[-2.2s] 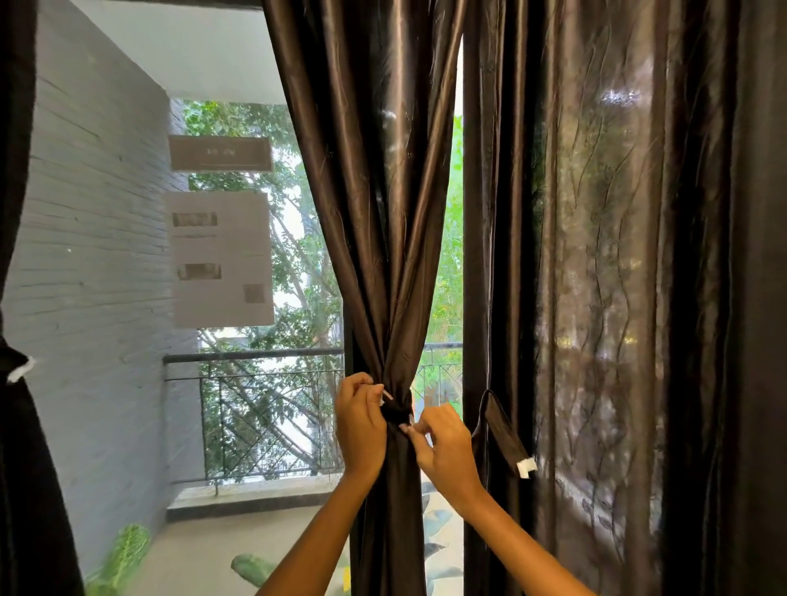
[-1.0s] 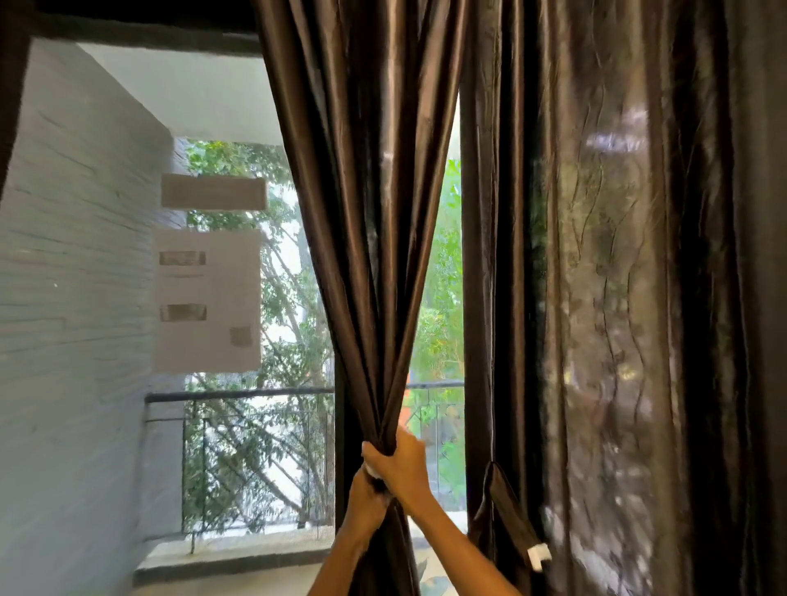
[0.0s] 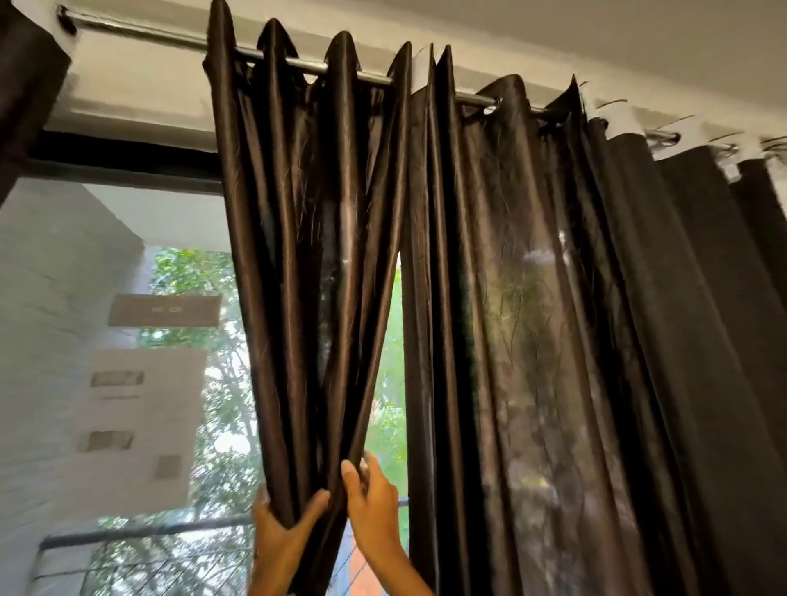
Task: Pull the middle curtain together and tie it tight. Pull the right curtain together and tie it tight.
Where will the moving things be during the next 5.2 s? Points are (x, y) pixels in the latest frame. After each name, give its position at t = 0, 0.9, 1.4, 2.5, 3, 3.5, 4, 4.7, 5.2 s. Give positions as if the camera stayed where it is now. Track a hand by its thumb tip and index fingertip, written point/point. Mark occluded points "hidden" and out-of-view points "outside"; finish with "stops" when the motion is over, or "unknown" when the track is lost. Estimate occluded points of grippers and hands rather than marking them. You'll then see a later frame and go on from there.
dark brown curtain: (317, 356) (501, 287) stops
dark brown curtain: (516, 356) (516, 356) (529, 311) (644, 308) (646, 331) (661, 362) (649, 375) (664, 379) (667, 394)
left hand: (337, 486)/(286, 477) (465, 366)/(430, 330) (467, 345)/(440, 316) (608, 349)/(596, 334) (604, 405)/(592, 379) (599, 420)/(595, 389) (597, 439)/(581, 446) (590, 408)/(574, 378) (600, 440)/(583, 414)
right hand: (346, 464)/(348, 455) (474, 359)/(497, 338) (489, 317)/(487, 313) (601, 320)/(598, 325) (580, 385)/(576, 368) (593, 436)/(587, 417) (587, 508)/(586, 499) (586, 323)/(613, 298) (602, 402)/(606, 388)

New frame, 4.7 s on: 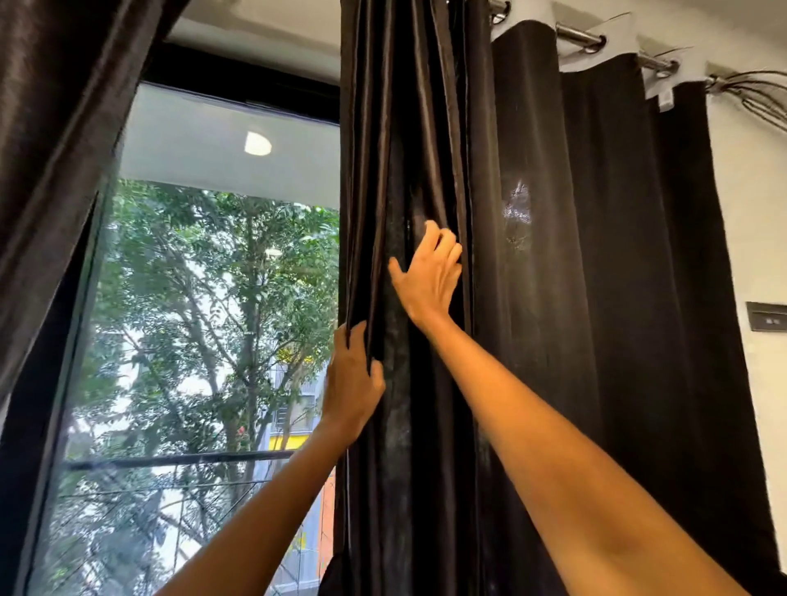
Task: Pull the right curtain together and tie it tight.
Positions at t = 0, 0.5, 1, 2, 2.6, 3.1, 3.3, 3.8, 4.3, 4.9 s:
dark brown curtain: (400, 320) (406, 338) (406, 365) (377, 314) (376, 398) (379, 433) (387, 439) (386, 438) (360, 440) (357, 438)
left hand: (371, 361)/(363, 323) (383, 400)/(375, 368) (421, 436)/(391, 403) (332, 475)/(325, 415) (357, 524)/(352, 466) (403, 576)/(388, 520) (386, 592)/(388, 520) outside/(401, 562) (345, 562)/(361, 543) outside/(333, 566)
right hand: (394, 255)/(432, 225) (403, 355)/(417, 339) (394, 475)/(393, 481) (387, 330)/(416, 319) (385, 485)/(380, 466) (363, 524)/(366, 508) (387, 510)/(391, 519) (388, 534)/(383, 523) (329, 548)/(332, 535) outside/(333, 568)

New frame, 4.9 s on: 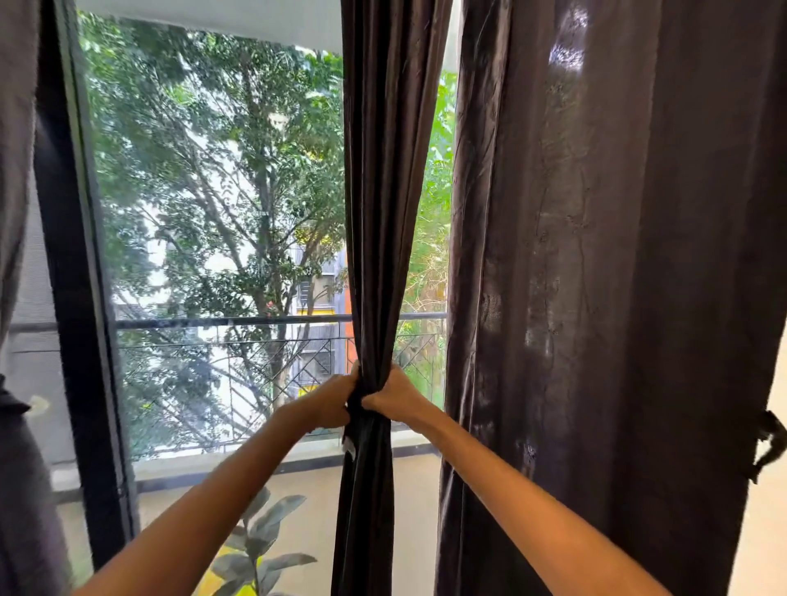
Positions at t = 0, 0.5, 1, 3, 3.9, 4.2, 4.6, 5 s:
dark brown curtain: (376, 283) (382, 291) (381, 286) (383, 294) (375, 238) (400, 229) (414, 220) (411, 232)
dark tieback strap with white tab: (354, 424) (360, 437) (429, 417) (420, 386) (409, 382) (446, 417) (598, 451) (780, 534)
left hand: (344, 405)/(359, 385) (371, 390)/(367, 393) (372, 388)/(367, 375) unknown
right hand: (364, 407)/(359, 384) (354, 421)/(354, 387) (380, 417)/(362, 384) (392, 428)/(386, 413) (387, 402)/(398, 391) (405, 429)/(423, 414) (445, 412)/(450, 395) (435, 434)/(432, 414)

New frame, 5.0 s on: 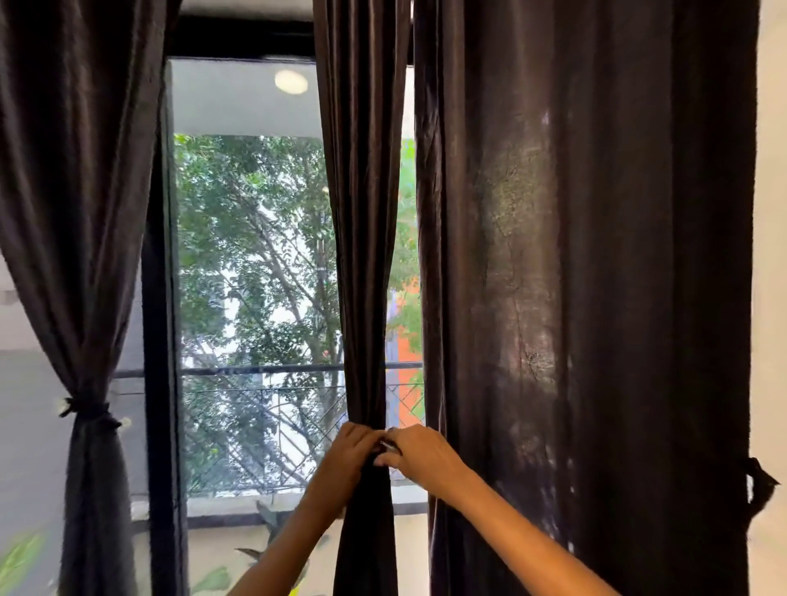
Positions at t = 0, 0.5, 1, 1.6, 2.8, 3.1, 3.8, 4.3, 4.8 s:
dark brown curtain: (365, 301) (362, 303) (366, 296) (371, 296) (360, 302) (363, 310) (353, 316) (365, 295) (369, 307)
dark tieback strap with white tab: (379, 449) (369, 436) (373, 445) (380, 430) (362, 424) (367, 420) (365, 389) (377, 411) (380, 421)
left hand: (380, 454)/(386, 432) (363, 429)/(371, 429) (362, 451)/(365, 455) (367, 422)/(366, 436) (352, 384)/(377, 393) (360, 387)/(383, 397) (359, 401)/(353, 364) (376, 409)/(377, 372) (375, 397)/(362, 370)
right hand: (377, 451)/(383, 437) (370, 455)/(367, 432) (393, 439)/(382, 438) (406, 434)/(385, 429) (359, 440)/(354, 409) (370, 419)/(364, 418) (367, 392)/(373, 384) (383, 424)/(374, 411) (381, 428)/(381, 412)

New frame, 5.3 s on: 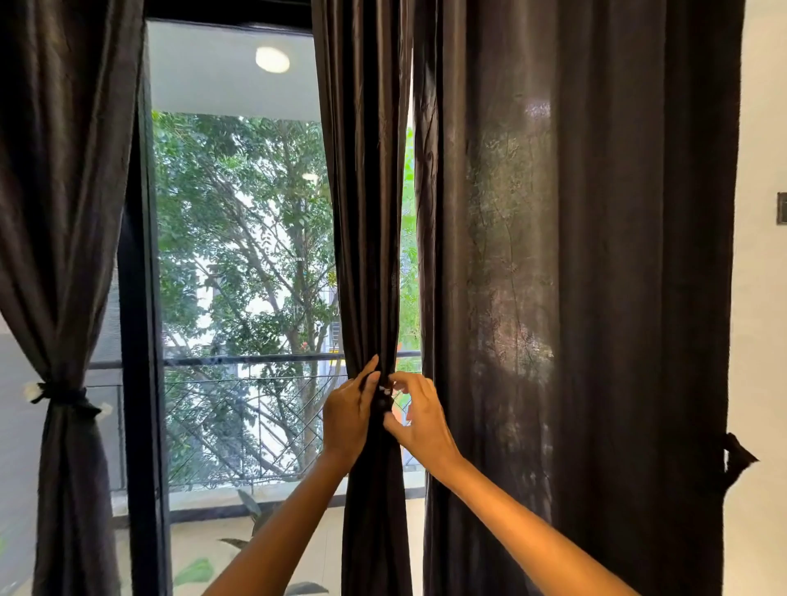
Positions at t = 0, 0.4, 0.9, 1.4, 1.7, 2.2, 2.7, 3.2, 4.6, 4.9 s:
left hand: (378, 373)/(371, 349) (392, 401)/(384, 363) (382, 396)/(374, 360) (383, 397)/(374, 361) (376, 390)/(364, 355) (381, 391)/(374, 360) (370, 391)/(358, 361) (379, 387)/(372, 358) (365, 386)/(363, 364) (361, 381)/(363, 363)
right hand: (386, 409)/(385, 384) (394, 414)/(384, 377) (388, 413)/(376, 379) (389, 386)/(380, 383) (386, 391)/(379, 392) (389, 394)/(385, 397) (371, 389)/(372, 388) (382, 416)/(380, 406) (384, 411)/(378, 394) (377, 422)/(389, 425)

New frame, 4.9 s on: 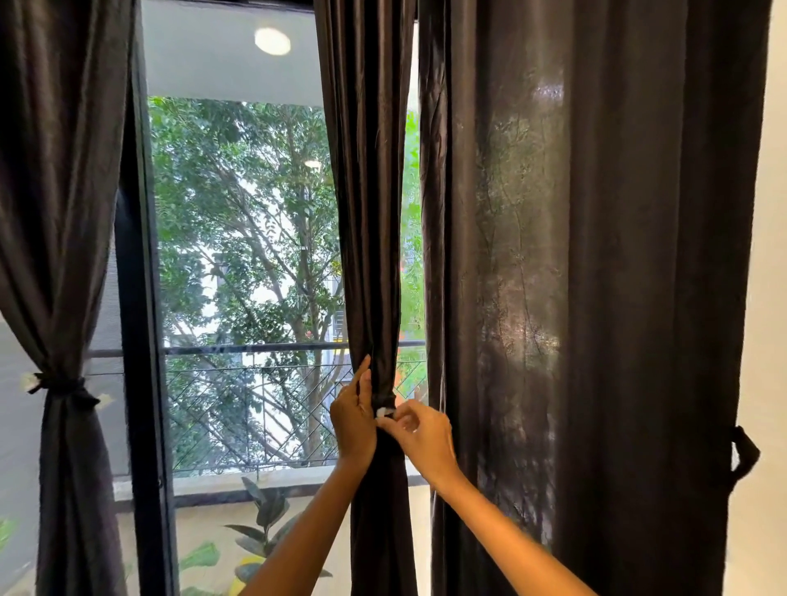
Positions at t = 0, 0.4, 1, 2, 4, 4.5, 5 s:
dark brown curtain: (373, 289) (373, 292) (374, 285) (366, 300) (375, 176) stops
left hand: (363, 374)/(366, 355) (370, 389)/(363, 362) (391, 395)/(392, 383) (378, 395)/(381, 392) unknown
right hand: (379, 416)/(392, 418) (389, 412)/(389, 413) (392, 411)/(387, 411) (384, 432)/(386, 438) (389, 348)/(410, 340) (461, 280)/(487, 256) (511, 204)/(530, 172)

